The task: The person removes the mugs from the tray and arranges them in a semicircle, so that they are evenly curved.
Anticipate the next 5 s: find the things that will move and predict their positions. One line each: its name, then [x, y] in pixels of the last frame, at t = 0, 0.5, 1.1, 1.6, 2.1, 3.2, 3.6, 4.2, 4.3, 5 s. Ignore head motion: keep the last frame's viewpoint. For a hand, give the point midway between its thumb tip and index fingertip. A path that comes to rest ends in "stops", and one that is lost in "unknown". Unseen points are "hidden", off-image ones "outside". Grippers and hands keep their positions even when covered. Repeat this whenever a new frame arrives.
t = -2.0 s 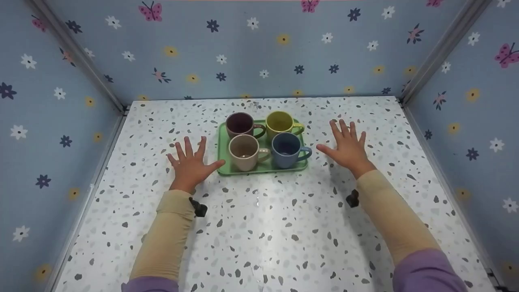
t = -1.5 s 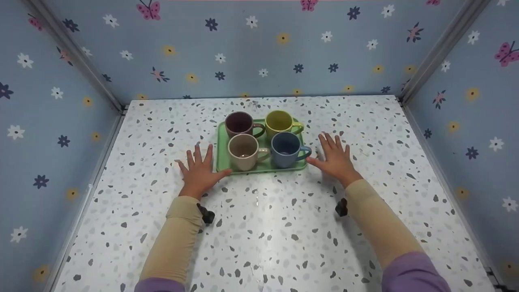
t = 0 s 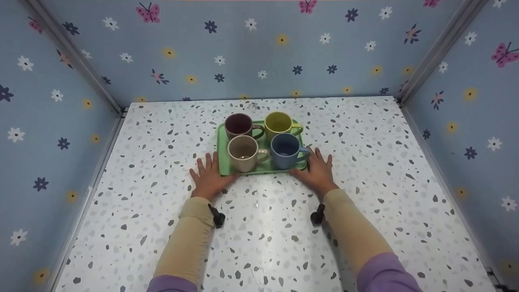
green plastic tray: [262, 148] [262, 148] [261, 149] [258, 151] [253, 155] [247, 160] stops
yellow mug: [277, 126] [277, 126] [276, 127] [273, 129] [270, 133] [264, 138] stops
blue mug: [285, 151] [284, 151] [283, 152] [280, 154] [275, 159] [271, 165] stops
beige mug: [243, 153] [243, 153] [242, 154] [238, 157] [233, 161] [227, 167] stops
dark maroon mug: [238, 128] [238, 128] [237, 128] [234, 131] [229, 134] [224, 140] stops
left hand: [221, 157] [221, 160] [220, 161] [216, 164] [211, 168] [199, 165] [198, 159] stops
right hand: [289, 155] [291, 157] [290, 158] [286, 161] [283, 166] [278, 172] [278, 172] [280, 171] [282, 170] [287, 164]

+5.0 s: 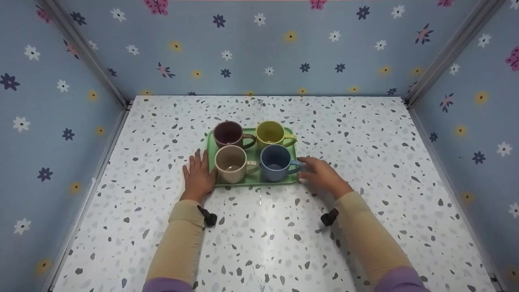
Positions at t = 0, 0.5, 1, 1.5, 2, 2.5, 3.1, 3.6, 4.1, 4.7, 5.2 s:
right hand: [291, 162] [294, 150] [292, 139] [287, 135] [280, 133] [278, 132] [279, 134] [279, 134] [282, 133] [285, 133] [287, 132]

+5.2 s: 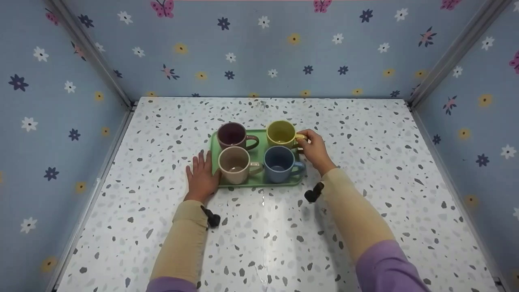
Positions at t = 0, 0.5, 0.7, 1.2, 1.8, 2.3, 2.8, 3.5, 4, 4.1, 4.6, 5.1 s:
yellow mug: [281, 135] [283, 133] [284, 132] [289, 130] [301, 129] [309, 128] [318, 130] [321, 134] stops
right hand: [290, 134] [293, 131] [294, 129] [301, 127] [311, 125] [320, 125] [328, 126] [331, 130] [332, 129] [332, 129] [334, 128] [338, 124]

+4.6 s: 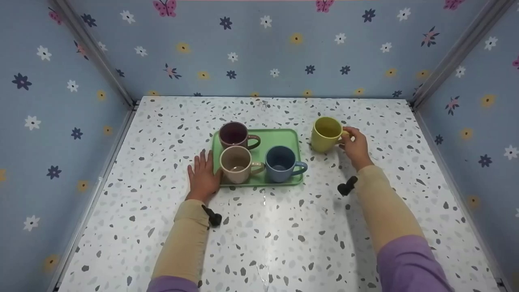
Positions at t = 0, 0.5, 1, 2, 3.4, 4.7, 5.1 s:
blue mug: [280, 164] [280, 164] [280, 164] [280, 164] [285, 162] [317, 156] [325, 156]
right hand: [336, 128] [340, 124] [334, 125] [298, 148] [295, 158] [326, 151] [334, 151]

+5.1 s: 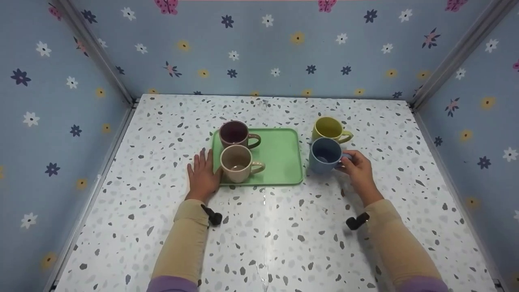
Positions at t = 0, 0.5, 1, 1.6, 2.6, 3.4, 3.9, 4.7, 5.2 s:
blue mug: [325, 156] [334, 156] [341, 156] [345, 154] [352, 149] stops
right hand: [334, 151] [343, 151] [349, 152] [355, 148] [361, 145] [362, 129] [336, 111] [281, 128] [259, 143]

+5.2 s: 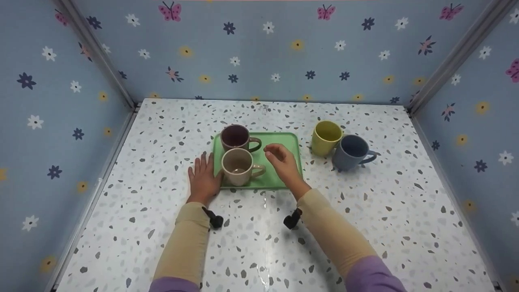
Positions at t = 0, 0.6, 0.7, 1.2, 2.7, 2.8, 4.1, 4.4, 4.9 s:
beige mug: [238, 167] [238, 166] [237, 166] [237, 167] [262, 165] [264, 165] [313, 165] [321, 167] [330, 170]
right hand: [260, 147] [248, 161] [247, 161] [248, 163] [274, 160] [276, 161] [323, 161] [332, 164] [341, 167]

